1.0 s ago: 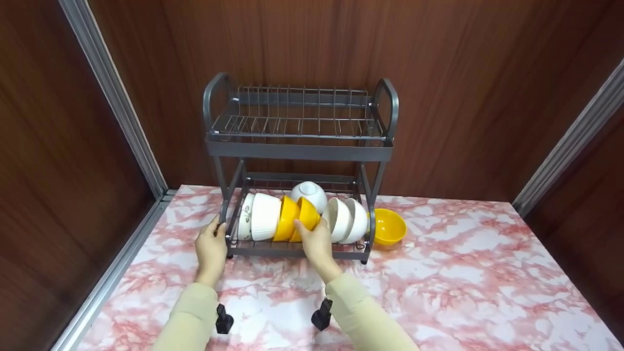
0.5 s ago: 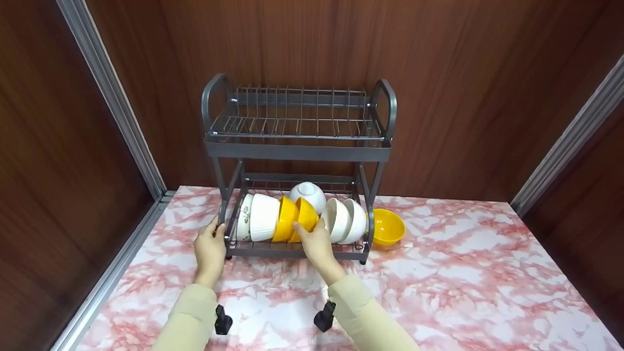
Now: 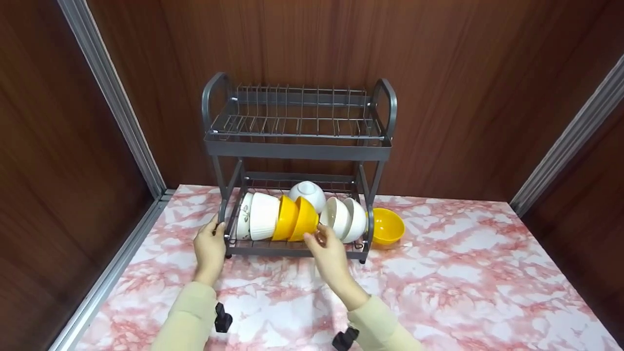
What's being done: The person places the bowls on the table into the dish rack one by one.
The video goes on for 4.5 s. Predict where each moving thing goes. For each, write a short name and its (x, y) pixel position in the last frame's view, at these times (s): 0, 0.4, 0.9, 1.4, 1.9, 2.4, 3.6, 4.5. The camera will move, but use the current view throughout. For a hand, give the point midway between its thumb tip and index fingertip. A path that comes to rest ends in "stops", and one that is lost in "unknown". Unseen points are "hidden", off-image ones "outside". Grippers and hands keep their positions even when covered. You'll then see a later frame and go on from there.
yellow plastic bowl: (387, 227) (387, 227) (387, 227) (387, 227) (388, 227) (386, 228) (402, 233) (340, 253)
left hand: (226, 215) (226, 215) (226, 215) (226, 216) (225, 216) (225, 215) (248, 211) (320, 240)
right hand: (316, 225) (370, 213) (424, 213) (415, 229) (396, 233) (396, 238) (418, 244) (361, 258)

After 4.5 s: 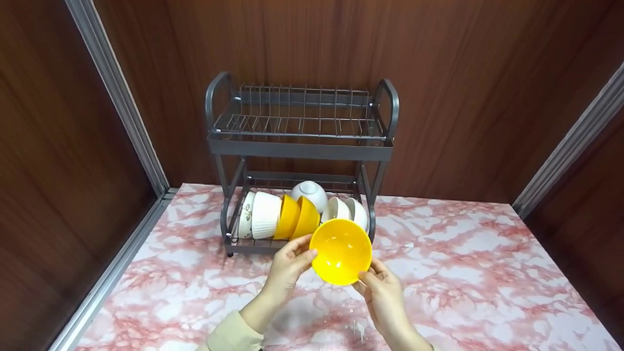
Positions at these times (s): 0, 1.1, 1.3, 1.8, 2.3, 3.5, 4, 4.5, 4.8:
yellow plastic bowl: (340, 252) (333, 251) (340, 235) (336, 211) (325, 207) (317, 211) stops
left hand: (321, 239) (313, 246) (292, 230) (229, 204) (222, 210) (228, 212) stops
right hand: (362, 258) (356, 254) (360, 240) (343, 213) (328, 211) (322, 206) (318, 211) stops

